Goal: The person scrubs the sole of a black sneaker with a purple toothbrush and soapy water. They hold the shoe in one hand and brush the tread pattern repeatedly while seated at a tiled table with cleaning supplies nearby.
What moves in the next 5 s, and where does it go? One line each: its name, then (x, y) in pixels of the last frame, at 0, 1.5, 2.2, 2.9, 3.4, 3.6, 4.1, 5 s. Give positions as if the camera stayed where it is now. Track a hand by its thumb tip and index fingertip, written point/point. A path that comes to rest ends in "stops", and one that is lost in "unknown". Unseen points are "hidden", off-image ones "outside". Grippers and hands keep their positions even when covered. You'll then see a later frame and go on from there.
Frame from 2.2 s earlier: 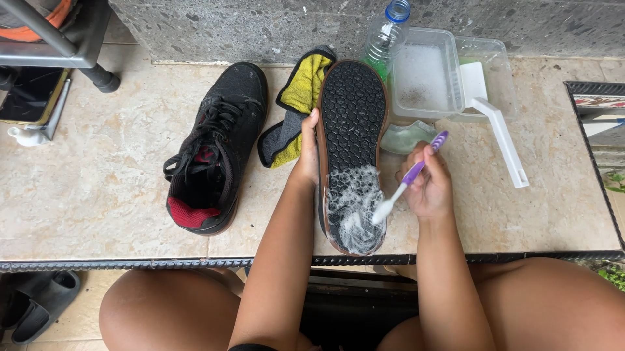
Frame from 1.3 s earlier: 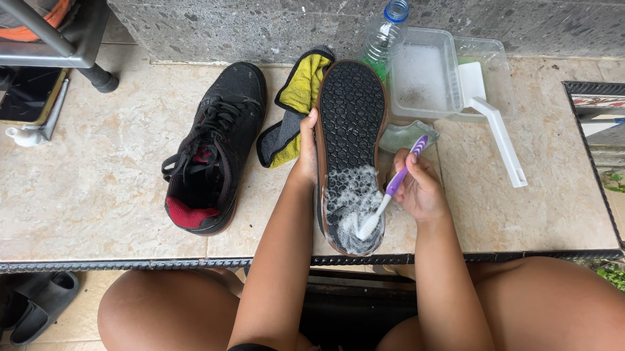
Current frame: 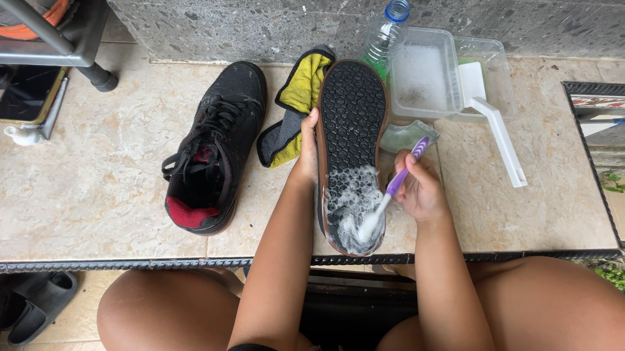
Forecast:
purple and white toothbrush: (394, 188) (390, 186) (400, 172) (401, 176) (405, 182) (411, 172) (407, 186) (400, 181)
right hand: (412, 155)/(401, 170) (413, 158)/(401, 170) (425, 150)/(414, 159) (421, 150)/(411, 160) (426, 152)/(417, 164) (435, 148)/(424, 158) (425, 155)/(417, 169) (422, 154)/(411, 166)

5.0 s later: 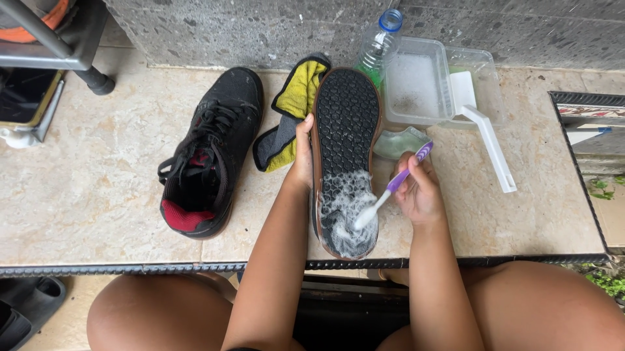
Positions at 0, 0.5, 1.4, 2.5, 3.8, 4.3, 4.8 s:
purple and white toothbrush: (394, 185) (408, 187) (407, 193) (407, 181) (397, 197) (394, 185) (387, 194)
right hand: (414, 159)/(404, 171) (426, 161)/(417, 171) (426, 165)/(419, 177) (431, 155)/(419, 166) (415, 166)/(408, 179) (416, 162)/(407, 170) (404, 164)/(398, 177)

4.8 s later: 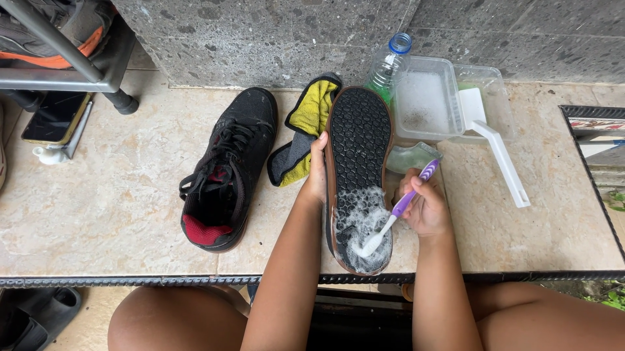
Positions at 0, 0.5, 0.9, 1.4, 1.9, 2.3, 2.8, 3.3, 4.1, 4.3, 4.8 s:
purple and white toothbrush: (399, 208) (409, 201) (404, 194) (396, 211) (408, 199) (409, 202) (402, 201) (402, 213) (402, 205) (395, 223) (409, 205)
right hand: (416, 179)/(409, 191) (426, 175)/(419, 186) (425, 172)/(415, 180) (411, 182)/(405, 194) (425, 173)/(417, 184) (426, 172)/(417, 185) (421, 172)/(411, 184) (421, 183)/(414, 195) (422, 179)/(414, 190) (408, 192)/(402, 205) (432, 177)/(421, 191)

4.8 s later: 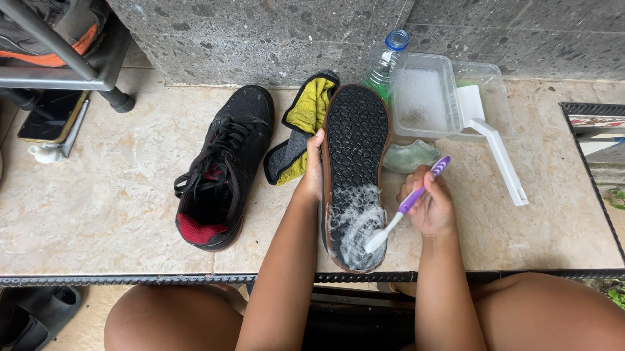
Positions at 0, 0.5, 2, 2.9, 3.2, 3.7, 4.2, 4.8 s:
purple and white toothbrush: (408, 203) (397, 217) (398, 206) (393, 204) (393, 207) (401, 202) (407, 201) (403, 205)
right hand: (431, 175)/(420, 189) (413, 186)/(404, 201) (413, 179)/(408, 191) (412, 178)/(404, 191) (412, 180)/(404, 193) (422, 175)/(412, 188) (424, 173)/(417, 188) (422, 179)/(413, 191)

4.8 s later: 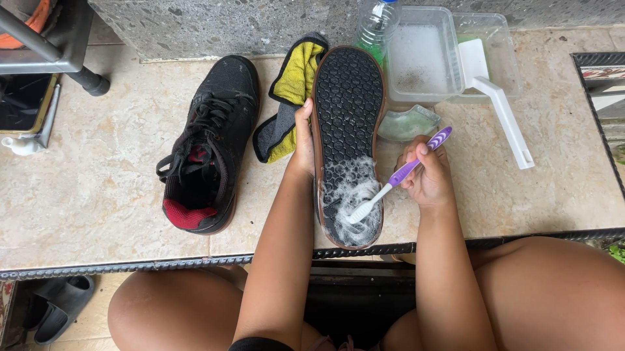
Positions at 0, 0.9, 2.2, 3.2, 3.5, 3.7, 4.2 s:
black sneaker with brown-edged sole: (348, 146) (348, 146) (358, 147) stops
purple and white toothbrush: (400, 175) (386, 173) (404, 181) (408, 166) (403, 181) (404, 169) (406, 162)
left hand: (307, 100)/(339, 100) (307, 101)/(339, 100) (325, 99)/(348, 105) (333, 106)/(327, 90) (333, 104)/(327, 90) (332, 104)/(326, 91) (330, 97)/(348, 103)
right hand: (420, 147)/(411, 160) (412, 150)/(398, 160) (420, 150)/(412, 165) (434, 143)/(423, 156) (426, 153)/(418, 168) (428, 144)/(417, 157) (431, 137)/(420, 150)

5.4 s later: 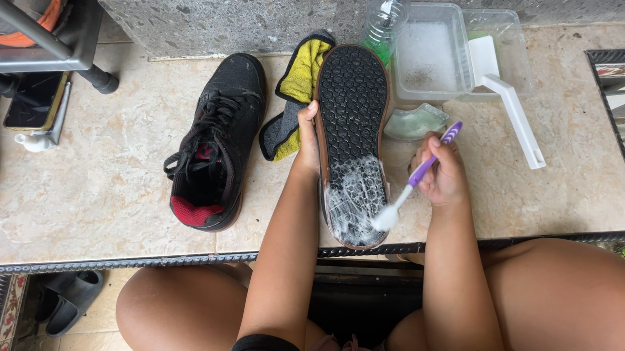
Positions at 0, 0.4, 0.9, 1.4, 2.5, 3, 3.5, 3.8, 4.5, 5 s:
purple and white toothbrush: (418, 175) (407, 162) (406, 153) (405, 150) (403, 155) (398, 154) (399, 154) (398, 154) (400, 154) (394, 153)
right hand: (436, 138)/(428, 160) (442, 142)/(427, 151) (440, 135)/(426, 145) (434, 133)/(421, 141) (431, 138)/(431, 137) (436, 134)/(420, 130) (427, 134)/(418, 132) (425, 134)/(417, 131) (430, 135)/(420, 131) (422, 140)/(396, 130)

